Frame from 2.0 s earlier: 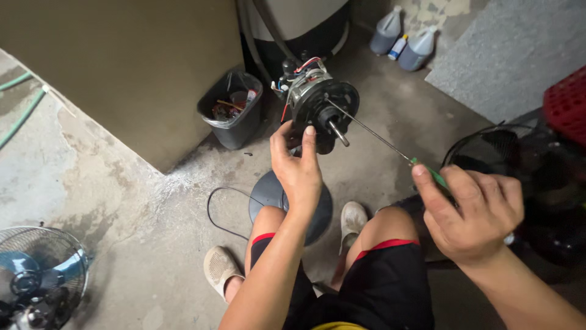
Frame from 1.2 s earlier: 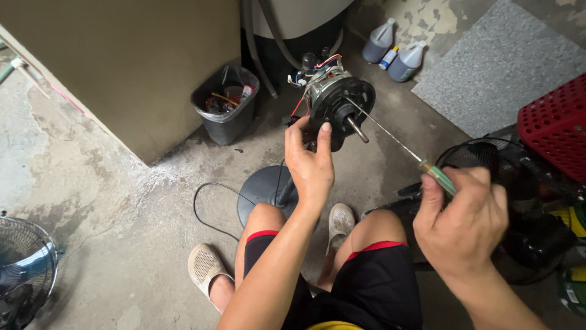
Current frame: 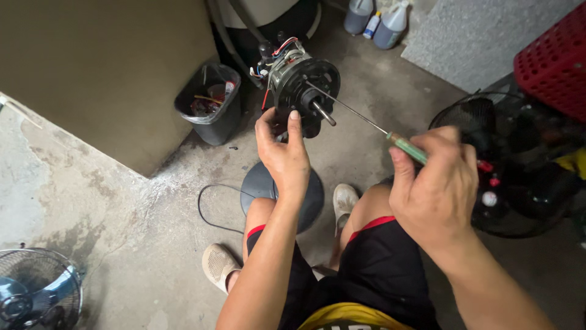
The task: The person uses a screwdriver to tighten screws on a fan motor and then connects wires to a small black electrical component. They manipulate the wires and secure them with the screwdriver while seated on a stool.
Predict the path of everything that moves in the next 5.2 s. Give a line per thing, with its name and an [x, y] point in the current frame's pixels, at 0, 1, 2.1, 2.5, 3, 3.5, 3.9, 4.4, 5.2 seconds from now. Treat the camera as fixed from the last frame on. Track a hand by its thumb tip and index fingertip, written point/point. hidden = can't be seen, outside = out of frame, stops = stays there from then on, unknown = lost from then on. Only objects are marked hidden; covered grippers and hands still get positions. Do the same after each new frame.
green-handled screwdriver: [388, 135] [400, 154] [380, 163] [382, 160] [388, 158] [396, 153] [384, 159] [384, 155] [394, 150]
right hand: [387, 147]/[419, 135] [405, 169]/[415, 157] [385, 185]/[395, 175] [392, 182]/[398, 167] [396, 175]/[405, 163] [398, 168]/[415, 152] [390, 179]/[396, 166] [397, 177]/[396, 162] [388, 172]/[422, 153]

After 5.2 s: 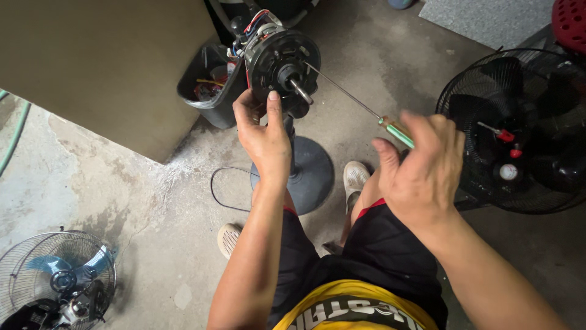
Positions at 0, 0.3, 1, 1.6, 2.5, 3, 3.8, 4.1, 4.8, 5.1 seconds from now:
green-handled screwdriver: [379, 118] [380, 118] [385, 110] [389, 110] [382, 106] [383, 107] [345, 140] [346, 139] [332, 152] [337, 147]
left hand: [273, 94]/[261, 91] [273, 94]/[261, 90] [275, 92]/[262, 83] [277, 94]/[262, 85] [275, 92]/[261, 85] [272, 93]/[254, 80] [273, 91]/[258, 84] [274, 90]/[258, 83] [275, 91]/[259, 83] [285, 106]/[255, 83]
right hand: [374, 143]/[411, 119] [370, 138]/[404, 121] [391, 129]/[410, 106] [386, 126]/[422, 107] [386, 111]/[411, 118] [386, 119]/[407, 118] [349, 152]/[359, 140] [352, 154]/[361, 137] [327, 177]/[347, 153] [334, 169]/[362, 151]

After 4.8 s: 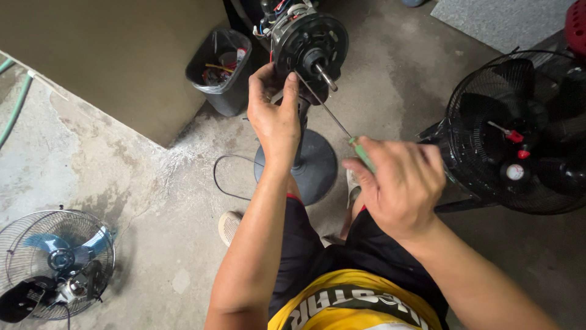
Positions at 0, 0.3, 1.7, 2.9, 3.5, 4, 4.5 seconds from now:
green-handled screwdriver: [352, 139] [357, 135] [357, 146] [534, 195] [462, 172] hidden hidden
pedestal fan with exposed motor: [306, 41] [304, 38] [310, 44] [277, 132] stops
black plastic motor cover: hidden hidden hidden outside outside outside [558, 134]
left hand: [293, 75]/[277, 66] [304, 91]/[273, 65] [315, 85]/[285, 64] [397, 184]/[389, 172] [400, 203]/[393, 194] [460, 204]/[457, 193] [384, 181]/[380, 174]
right hand: [345, 164]/[367, 142] [353, 157]/[381, 141] [356, 166]/[367, 154] [523, 206]/[529, 197] [462, 180]/[466, 183] [506, 191]/[547, 208] [524, 185]/[536, 177]

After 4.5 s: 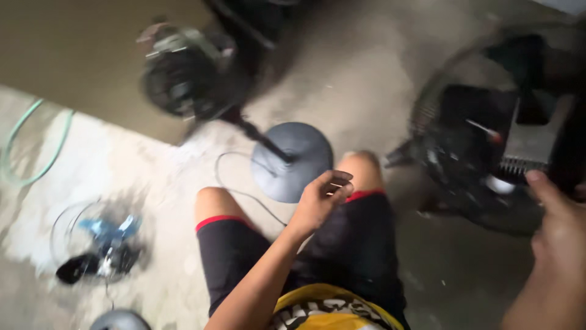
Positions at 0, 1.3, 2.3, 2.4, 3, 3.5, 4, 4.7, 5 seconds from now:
black plastic motor cover: [536, 128] outside outside outside outside outside outside outside outside
black wire fan grille with blades: [499, 128] [499, 128] [506, 171] [500, 166] [499, 166] [489, 162] stops
red and black ratchet screwdriver: [493, 136] [493, 136] [493, 136] [493, 136] [493, 136] [493, 136] [531, 183] [393, 184] [404, 191]
black blade cap with white center: [500, 184] [528, 221] [509, 215] stops
left hand: [348, 188]/[348, 179] [423, 169]/[419, 165] [372, 168]/[380, 163] [373, 167]/[379, 163] [383, 164]/[379, 158] [427, 174]/[427, 160] [435, 164]/[429, 151] [370, 152]/[367, 163] [378, 153]/[384, 161]
right hand: [538, 179]/[564, 165] [491, 217]/[526, 217] [539, 259]/[552, 268] [530, 265]/[546, 267] [540, 248]/[558, 261] [459, 181]/[478, 192] [484, 188]/[508, 183] [585, 247]/[585, 257] [505, 195]/outside

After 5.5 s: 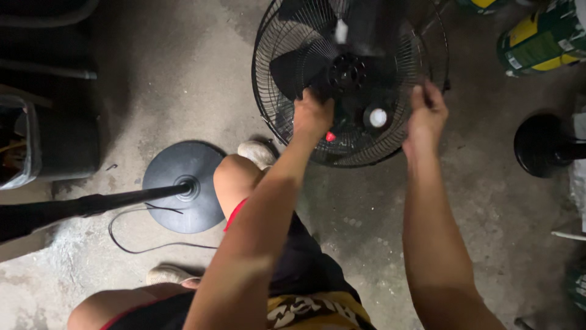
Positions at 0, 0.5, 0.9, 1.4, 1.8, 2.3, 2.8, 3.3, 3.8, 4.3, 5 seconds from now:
pedestal fan with exposed motor: [78, 207] [78, 207] [78, 207] [78, 207] [78, 207] [78, 207] outside outside outside [55, 63] outside
black plastic motor cover: [371, 23] [371, 23] [371, 23] [371, 23] outside outside outside outside outside outside outside
black wire fan grille with blades: [348, 73] [354, 71] [349, 55] stops
red and black ratchet screwdriver: [330, 126] [346, 116] stops
black blade cap with white center: [377, 117] [377, 117] [377, 117] [407, 57] [419, 32] stops
left hand: [331, 97]/[312, 93] [303, 96]/[302, 93] [251, 132]/[245, 121] [157, 215]/[154, 208] [124, 229]/[115, 223] [159, 252]/[149, 200] outside/[74, 302] outside outside outside/[73, 290] outside/[81, 271]
right hand: [412, 86]/[417, 76] [409, 89]/[415, 82] [364, 126]/[379, 90] [395, 74]/[400, 42] [350, 39]/outside [266, 146]/[245, 86] [54, 176]/[56, 135] [100, 174]/[58, 160] [114, 123]/[75, 127] [160, 101]/[144, 90] [131, 173]/[130, 158]

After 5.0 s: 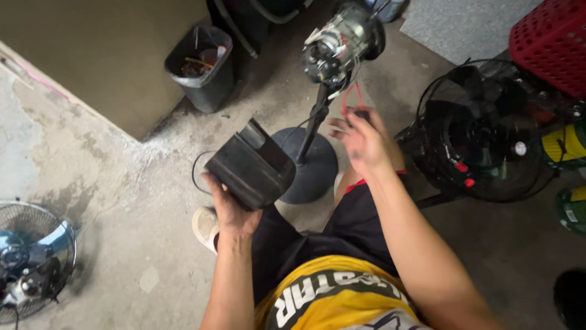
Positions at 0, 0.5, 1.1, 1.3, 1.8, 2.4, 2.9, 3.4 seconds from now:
black plastic motor cover: [251, 166] [257, 171] [242, 175] [241, 174] [254, 167] [265, 175] [400, 193] [459, 124]
small black capacitor with red wires: [361, 116] [395, 29] [387, 24] [425, 39] [360, 100] [369, 91] [385, 111] [385, 111]
left hand: [204, 176]/[242, 155] [208, 180]/[248, 160] [191, 191]/[229, 163] [194, 186]/[232, 159] [213, 168]/[250, 149] [235, 157]/[265, 150] [408, 157]/[400, 153] [374, 173]/[368, 169]
right hand: [353, 115]/[354, 108] [363, 56]/[377, 8] [370, 51]/[377, 18] [401, 62]/[437, 27] [353, 120]/[355, 104] [347, 113]/[345, 96] [442, 184]/[439, 164] [499, 137]/[485, 136]

